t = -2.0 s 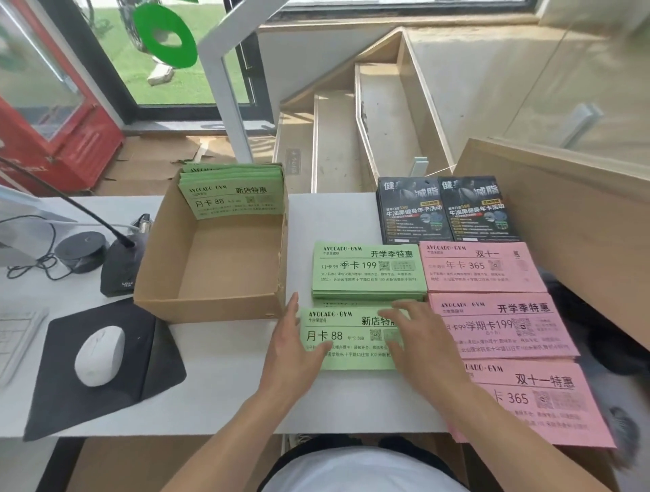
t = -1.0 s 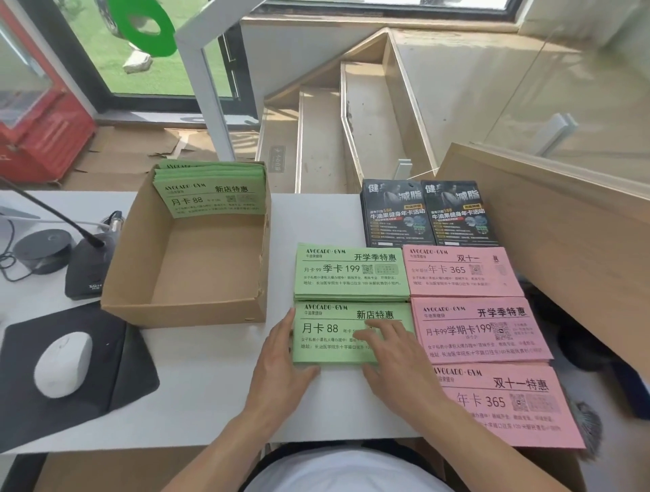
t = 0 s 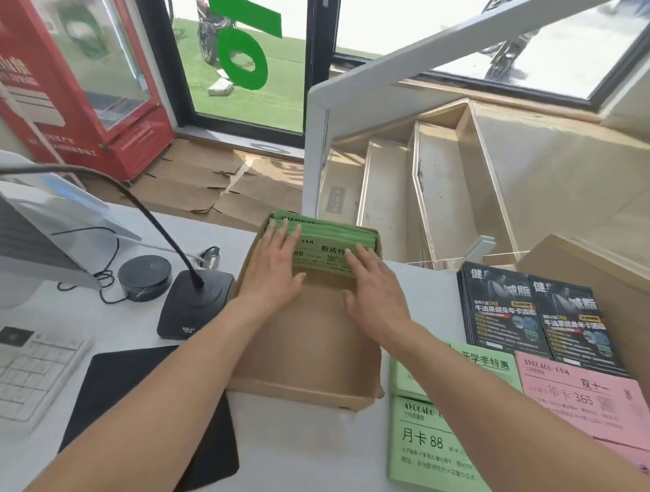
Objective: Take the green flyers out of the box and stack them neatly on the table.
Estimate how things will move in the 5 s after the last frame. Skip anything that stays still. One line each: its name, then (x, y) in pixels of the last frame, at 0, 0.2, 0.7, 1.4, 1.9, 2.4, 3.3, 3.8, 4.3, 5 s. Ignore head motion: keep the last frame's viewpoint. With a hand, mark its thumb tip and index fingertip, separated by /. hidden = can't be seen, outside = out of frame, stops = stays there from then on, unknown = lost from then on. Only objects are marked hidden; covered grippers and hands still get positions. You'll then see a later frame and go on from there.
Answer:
bunch of green 88 flyers: (323, 254) (323, 254) (319, 269) (407, 345) outside outside (452, 447) (456, 446) (450, 444) (450, 444)
left hand: (304, 270)/(294, 221) (303, 275)/(293, 228) (281, 269)/(292, 245) (366, 341)/(371, 317) outside outside/(402, 463) outside/(394, 411) outside/(414, 432) (404, 409)/(409, 394) (297, 260)/(298, 226)
right hand: (348, 288)/(351, 246) (343, 273)/(345, 232) (358, 281)/(341, 254) (458, 351)/(453, 327) outside outside outside/(468, 473) outside/(479, 470) (443, 428)/(439, 402) (345, 267)/(344, 230)

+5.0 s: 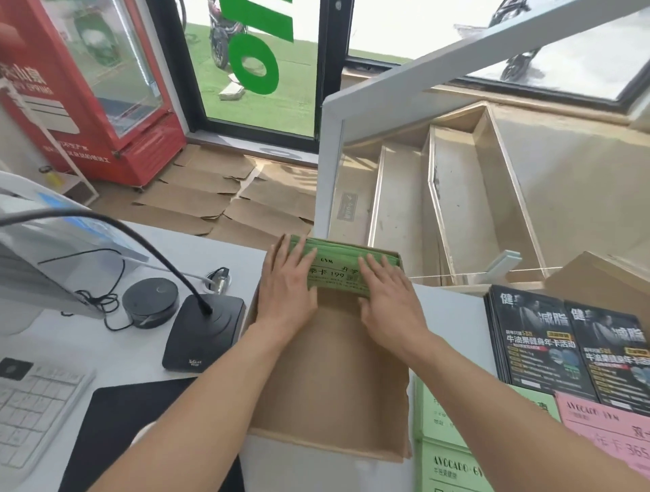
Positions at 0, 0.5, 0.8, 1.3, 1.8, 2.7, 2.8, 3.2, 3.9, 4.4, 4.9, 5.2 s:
bunch of green 199 flyers: (337, 270) (338, 285) (338, 283) (338, 281) (336, 280) (391, 347) (416, 432) outside outside outside outside outside
left hand: (312, 285)/(312, 249) (302, 289)/(310, 259) (307, 284)/(314, 270) (308, 282)/(314, 268) (309, 279)/(312, 263) (356, 345)/(332, 282) (392, 469)/(382, 369) outside outside outside outside outside
right hand: (364, 294)/(363, 254) (376, 301)/(363, 275) (375, 301)/(363, 286) (373, 300)/(361, 287) (369, 300)/(360, 289) (459, 374)/(449, 363) (501, 460)/(489, 441) outside outside outside outside outside

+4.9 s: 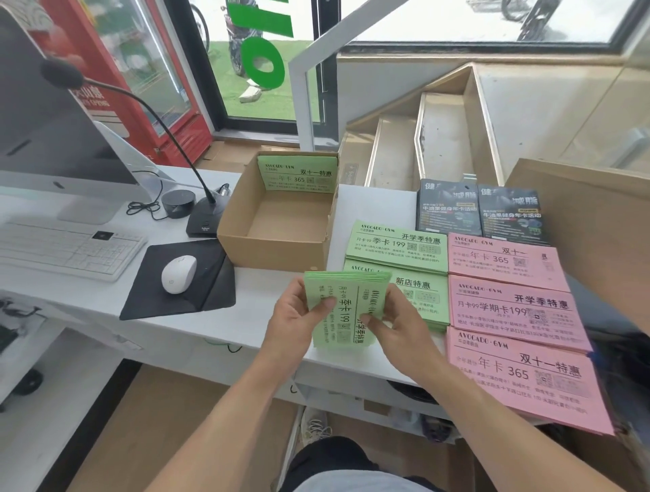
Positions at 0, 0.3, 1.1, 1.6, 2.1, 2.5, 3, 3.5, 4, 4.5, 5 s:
bunch of green 199 flyers: (346, 308) (347, 313) (390, 299) (395, 299) stops
bunch of green 365 flyers: (298, 173) (298, 173) (298, 173) (298, 173) (298, 173) (298, 173) (298, 173) (300, 175) (292, 174) (293, 177) (289, 208)
left hand: (333, 300)/(329, 284) (339, 303)/(337, 284) (348, 291)/(338, 285) (362, 302)/(356, 274) (361, 302)/(354, 270) (354, 285)/(346, 256) (271, 191)/(272, 175) (267, 178)/(265, 153) (262, 183)/(264, 154) (265, 180)/(267, 155) (258, 181)/(265, 155)
right hand: (364, 315)/(362, 298) (363, 315)/(360, 291) (412, 277)/(410, 255) (402, 323)/(397, 300) (392, 309)/(395, 288) (373, 294)/(390, 281) (297, 203)/(294, 190) (298, 203)/(294, 204) (300, 193)/(293, 158) (304, 193)/(297, 166) (295, 215)/(296, 194)

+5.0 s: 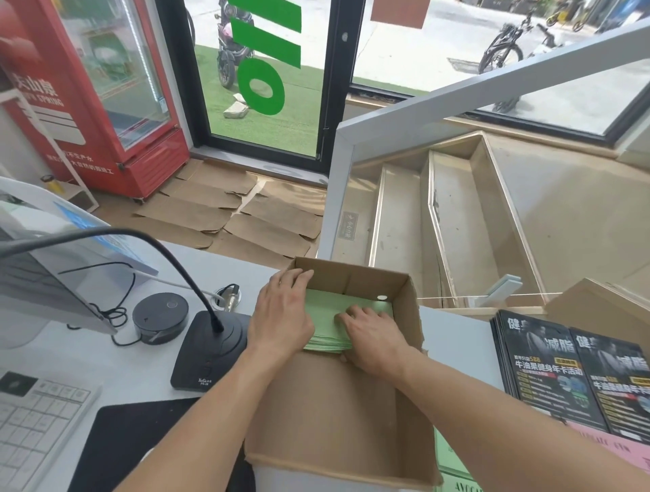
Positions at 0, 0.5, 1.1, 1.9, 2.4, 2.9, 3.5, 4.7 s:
bunch of green 88 flyers: (340, 317) (337, 320) (340, 319) (461, 427) outside outside outside (494, 439)
left hand: (297, 309)/(308, 267) (298, 315)/(314, 285) (303, 321)/(312, 296) (409, 433)/(421, 441) outside outside outside/(520, 470) (479, 449)/(441, 392)
right hand: (341, 355)/(340, 318) (337, 346)/(336, 318) (347, 338)/(340, 322) (538, 455)/(547, 455) outside outside outside outside/(564, 457)

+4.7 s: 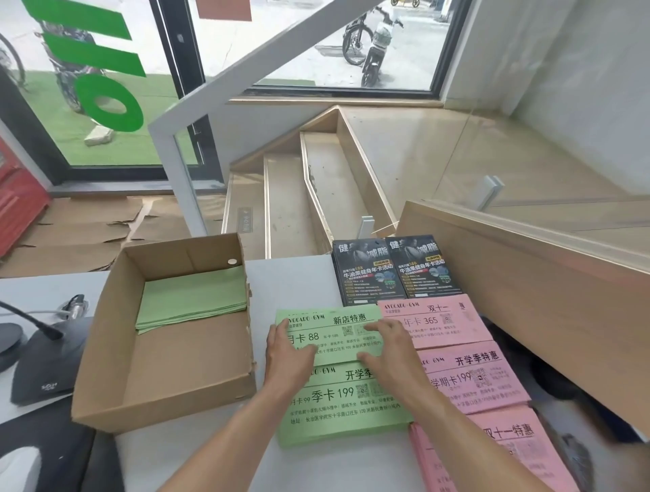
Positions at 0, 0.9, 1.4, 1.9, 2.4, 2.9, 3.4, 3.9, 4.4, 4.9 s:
bunch of green 88 flyers: (193, 297) (193, 297) (193, 297) (193, 297) (193, 297) (187, 291) (168, 301) (320, 431) (333, 425) (336, 380)
left hand: (310, 343)/(282, 316) (315, 341)/(286, 310) (320, 411)/(305, 374) (176, 360)/(178, 340) (152, 327)/(156, 309) (147, 328)/(150, 306) (128, 303)/(123, 289) (257, 442)/(261, 442) (276, 432)/(279, 423) (301, 435)/(276, 390)
right hand: (358, 352)/(366, 323) (365, 347)/(363, 330) (391, 386)/(384, 372) (233, 342)/(222, 331) (205, 312)/(197, 304) (214, 296)/(200, 294) (194, 284)/(174, 278) (361, 429)/(352, 422) (383, 419)/(378, 401) (359, 417)/(357, 376)

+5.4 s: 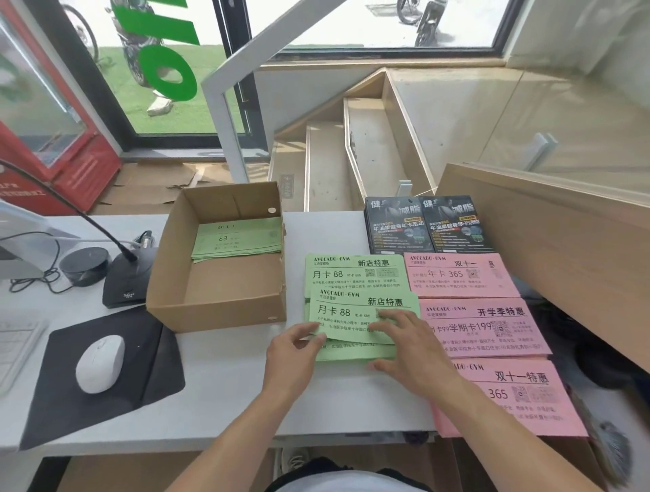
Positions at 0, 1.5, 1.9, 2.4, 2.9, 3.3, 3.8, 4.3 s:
bunch of green 88 flyers: (363, 318) (370, 332) (370, 332) (370, 332) (370, 332) (370, 332) (370, 332) hidden
bunch of green 88 flyers: (237, 238) (237, 238) (237, 238) (231, 234) (224, 219) (262, 268) (355, 379) (361, 329)
left hand: (323, 333)/(322, 327) (217, 260)/(214, 245) (196, 250)/(200, 231) (193, 252)/(197, 236) (195, 223)/(154, 196) (230, 260)/(232, 255) (319, 377)/(322, 365) (314, 324)/(309, 287)
right hand: (367, 364)/(368, 323) (267, 273)/(263, 261) (245, 248)/(237, 238) (247, 237)/(245, 236) (237, 198)/(226, 195) (280, 245)/(264, 240) (397, 380)/(388, 372) (403, 319)/(400, 290)

